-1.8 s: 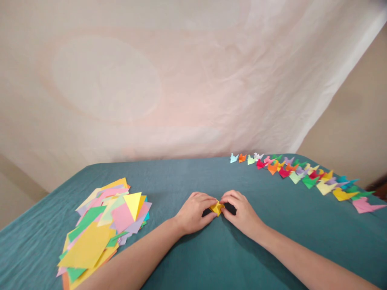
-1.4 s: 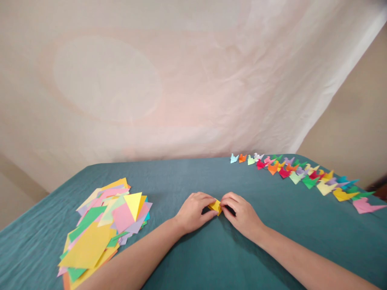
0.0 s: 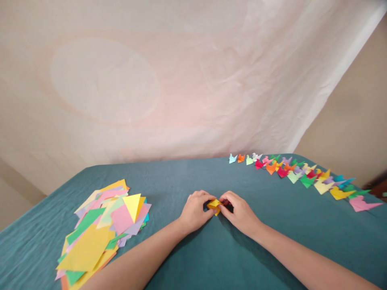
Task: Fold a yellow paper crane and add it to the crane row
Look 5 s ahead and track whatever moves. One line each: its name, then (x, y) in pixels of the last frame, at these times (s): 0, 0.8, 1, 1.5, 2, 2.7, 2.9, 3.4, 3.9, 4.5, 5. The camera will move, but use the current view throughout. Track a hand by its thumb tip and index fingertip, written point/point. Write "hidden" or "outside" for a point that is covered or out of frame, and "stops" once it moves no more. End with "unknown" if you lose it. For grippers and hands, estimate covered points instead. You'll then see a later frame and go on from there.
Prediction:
left hand: (216, 210)/(218, 202) (216, 209)/(218, 202) (216, 209)/(217, 202) (216, 209)/(217, 201) (216, 208)/(218, 200) (217, 202)/(219, 200) stops

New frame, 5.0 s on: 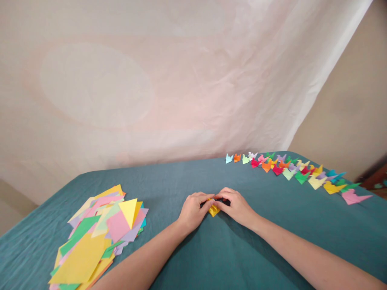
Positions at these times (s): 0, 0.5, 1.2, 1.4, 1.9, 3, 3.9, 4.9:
left hand: (214, 202)/(218, 198) (216, 208)/(218, 199) (215, 209)/(218, 202) (214, 209)/(218, 202) (213, 209)/(217, 203) (213, 212)/(218, 205) (216, 209)/(219, 208) (216, 214)/(219, 214)
right hand: (215, 202)/(214, 201) (215, 201)/(214, 202) (217, 203)/(215, 203) (218, 204)/(216, 204) (221, 205)/(217, 207) (221, 210)/(217, 211) (221, 211)/(216, 211) (225, 209)/(214, 207)

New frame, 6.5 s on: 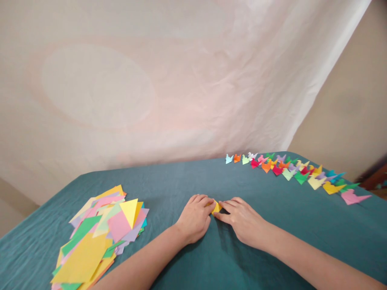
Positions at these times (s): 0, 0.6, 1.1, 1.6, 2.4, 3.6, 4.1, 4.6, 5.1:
left hand: (208, 215)/(220, 207) (209, 217)/(219, 209) (208, 222)/(217, 220) (206, 222)/(218, 221) (202, 207)/(212, 201) (206, 204)/(212, 202) (207, 206)/(212, 203) stops
right hand: (228, 221)/(214, 216) (224, 211)/(219, 210) (223, 210)/(219, 209) (225, 216)/(218, 217) (224, 213)/(214, 214) (218, 204)/(211, 205) (216, 203)/(211, 203) stops

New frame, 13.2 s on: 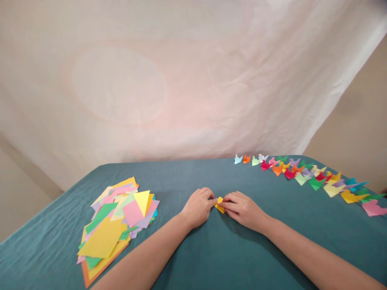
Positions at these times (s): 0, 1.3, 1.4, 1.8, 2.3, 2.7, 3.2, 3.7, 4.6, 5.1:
left hand: (214, 204)/(219, 204) (212, 206)/(223, 203) (213, 206)/(222, 203) (210, 205)/(222, 203) (221, 208)/(223, 205) (224, 205)/(220, 206) (222, 204)/(218, 206) (223, 205)/(220, 207) (225, 211)/(224, 212) (214, 206)/(222, 205)
right hand: (226, 209)/(220, 208) (227, 207)/(220, 208) (227, 208)/(220, 208) (232, 204)/(220, 204) (232, 204)/(220, 206) (234, 204)/(221, 206) (234, 203)/(221, 204) (232, 203)/(221, 206) stops

